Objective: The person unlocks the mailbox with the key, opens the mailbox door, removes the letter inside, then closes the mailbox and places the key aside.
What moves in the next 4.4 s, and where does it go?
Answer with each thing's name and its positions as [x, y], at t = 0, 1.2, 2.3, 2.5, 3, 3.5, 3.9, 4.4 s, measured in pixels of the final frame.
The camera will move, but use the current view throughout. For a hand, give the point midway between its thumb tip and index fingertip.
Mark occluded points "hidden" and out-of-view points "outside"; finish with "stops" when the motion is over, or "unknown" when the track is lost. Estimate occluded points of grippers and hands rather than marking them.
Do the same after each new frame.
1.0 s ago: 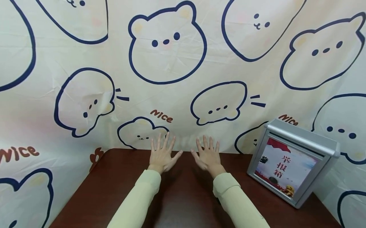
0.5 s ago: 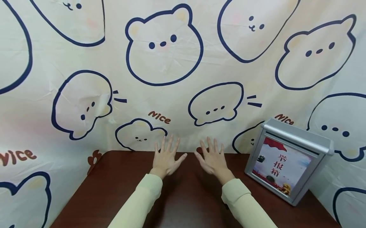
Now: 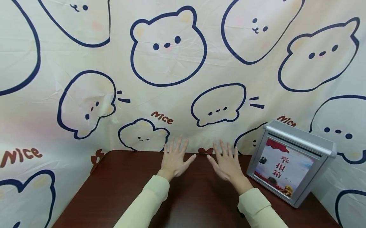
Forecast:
left hand: [188, 147] [207, 144] [232, 139] [237, 139] [245, 141] [254, 145] [260, 147] [260, 145]
right hand: [207, 150] [253, 160] [309, 169] [316, 169] [320, 169] [306, 162] [304, 161] [307, 165]

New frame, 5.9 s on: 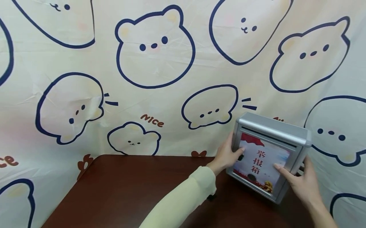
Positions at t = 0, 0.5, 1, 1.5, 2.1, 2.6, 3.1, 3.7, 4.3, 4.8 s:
silver mailbox with printed door: [269, 157] [247, 149] [228, 146] [211, 143] [193, 144] [184, 147] [183, 150] stops
left hand: [238, 139] [218, 134] [199, 134] [185, 135] [167, 138] [159, 142] [159, 145] [158, 146] [154, 139] [153, 118]
right hand: [283, 155] [262, 148] [241, 144] [224, 142] [205, 142] [196, 144] [195, 145] [197, 144] [200, 145] [201, 145]

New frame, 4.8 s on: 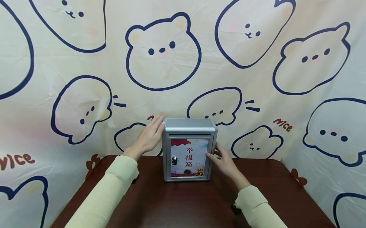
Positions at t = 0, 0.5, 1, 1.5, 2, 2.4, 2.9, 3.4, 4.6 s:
left hand: [161, 119] [167, 120] stops
right hand: [206, 145] [205, 145] [205, 146] [205, 147] [207, 151] [200, 161] [180, 164] [170, 165] [169, 166]

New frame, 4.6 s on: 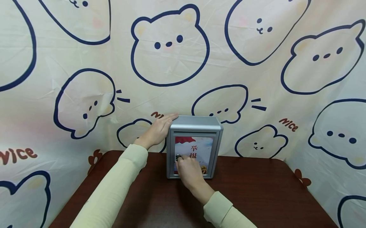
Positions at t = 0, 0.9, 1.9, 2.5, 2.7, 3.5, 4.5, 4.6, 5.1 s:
small black-headed keys: [178, 158] [179, 159] [180, 159] [180, 159] [180, 159] [180, 162] [181, 165] stops
right hand: [174, 164] [175, 164] [173, 162] [173, 163] [172, 164] [173, 167] [175, 170] stops

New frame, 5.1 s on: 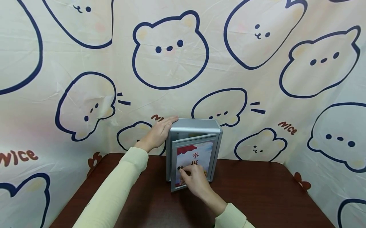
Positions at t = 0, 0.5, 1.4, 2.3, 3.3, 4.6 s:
small black-headed keys: [181, 168] [181, 169] [182, 170] [182, 172] [183, 174] [184, 175]
right hand: [175, 174] [175, 174] [177, 175] [178, 177] [179, 179] [181, 181]

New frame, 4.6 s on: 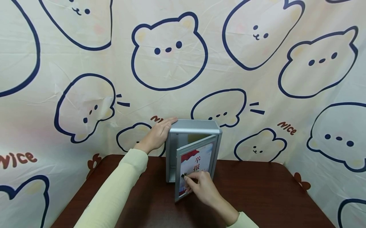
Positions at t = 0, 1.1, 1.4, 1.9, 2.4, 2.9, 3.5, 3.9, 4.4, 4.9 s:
small black-headed keys: [184, 176] [185, 176] [185, 176] [185, 176] [185, 178] [187, 179] [188, 180] [189, 181] [191, 183] [193, 184]
right hand: [180, 182] [180, 182] [180, 182] [180, 182] [181, 183] [183, 184] [184, 185] [185, 185] [187, 187] [190, 189]

